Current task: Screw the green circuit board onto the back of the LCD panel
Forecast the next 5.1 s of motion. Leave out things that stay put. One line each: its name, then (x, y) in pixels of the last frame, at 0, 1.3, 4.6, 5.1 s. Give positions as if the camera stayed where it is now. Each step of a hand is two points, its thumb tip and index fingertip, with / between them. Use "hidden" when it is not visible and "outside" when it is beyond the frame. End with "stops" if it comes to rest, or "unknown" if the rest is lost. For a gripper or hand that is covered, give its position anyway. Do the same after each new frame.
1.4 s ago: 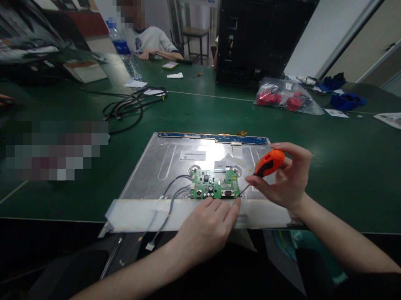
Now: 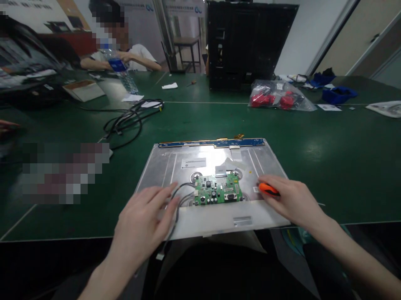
orange and black screwdriver: (269, 189) (303, 166) (330, 153) (361, 171)
silver LCD panel: (212, 185) (278, 182) (340, 162) (342, 163)
left hand: (177, 200)/(178, 187) (225, 204)/(225, 184) (307, 177)/(294, 162) (308, 177)/(294, 162)
right hand: (264, 190)/(258, 183) (292, 163)/(296, 167) (319, 155)/(325, 158) (351, 166)/(343, 172)

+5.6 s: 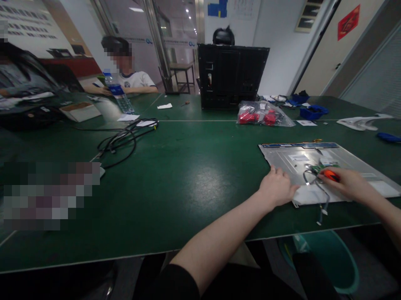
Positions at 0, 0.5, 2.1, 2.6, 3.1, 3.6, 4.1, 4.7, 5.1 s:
orange and black screwdriver: (331, 176) (298, 185) (345, 175) (292, 202) (226, 237) (165, 273) (240, 236) (237, 185) (238, 184)
silver LCD panel: (322, 172) (322, 169) (355, 157) (325, 176) (277, 190) (239, 203) (208, 210) (199, 205) (196, 208)
left hand: (299, 186)/(283, 178) (281, 175)/(287, 171) unknown
right hand: (320, 177)/(318, 179) (288, 184)/(294, 186) (325, 166)/(345, 182) (279, 196)/(292, 198) (208, 246)/(227, 207) (143, 297)/(171, 232) (226, 233)/(216, 213) (234, 195)/(226, 190) (233, 191)/(233, 194)

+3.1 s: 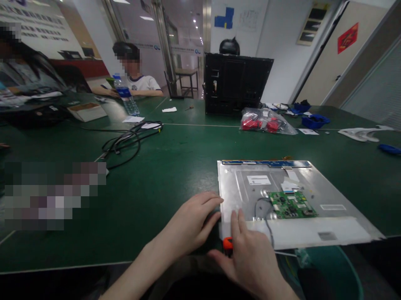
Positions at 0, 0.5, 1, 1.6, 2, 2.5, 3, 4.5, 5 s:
orange and black screwdriver: (229, 244) (165, 281) (245, 244) (241, 192) (242, 190) (243, 193) (243, 192) (237, 208) (234, 221)
silver LCD panel: (283, 198) (243, 210) (213, 216) (203, 210) (202, 213) stops
green circuit board: (292, 205) (292, 205) (292, 205) (292, 205) (292, 205) (292, 205) (292, 205) (292, 205) (207, 216)
left hand: (216, 212)/(225, 205) (204, 197)/(205, 184) (177, 202)/(179, 185) (160, 200)/(165, 187) (157, 217)/(164, 208) (161, 229)/(167, 235) (165, 213)/(168, 220) (180, 187)/(177, 187) (186, 209)/(186, 201)
right hand: (210, 253)/(230, 213) outside/(173, 237) (230, 240)/(221, 219) (237, 201)/(229, 196) (237, 198)/(237, 200) (239, 198)/(240, 202) (238, 199)/(240, 201) (237, 212)/(221, 199) (231, 214)/(225, 210)

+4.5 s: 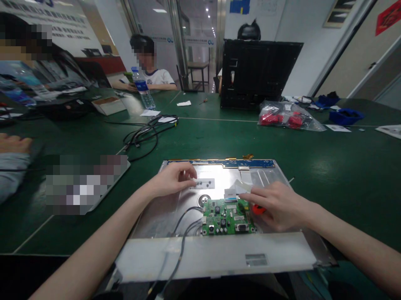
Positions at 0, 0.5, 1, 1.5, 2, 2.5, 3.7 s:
orange and black screwdriver: (258, 209) (256, 223) (264, 200) (264, 214) (261, 217) (260, 204) (256, 209)
green circuit board: (227, 217) (227, 215) (228, 198) (229, 210) (225, 215) stops
left hand: (197, 182)/(194, 182) (203, 205)/(204, 197) (203, 196)/(206, 194) (205, 197)/(204, 195) (205, 201)/(205, 198) (206, 203)/(206, 202) (207, 205)/(205, 203)
right hand: (257, 213)/(240, 198) (252, 215)/(245, 210) (252, 199)/(247, 197) (253, 216)/(248, 207) (258, 218)/(247, 213) (251, 228)/(238, 196) (254, 231)/(237, 198)

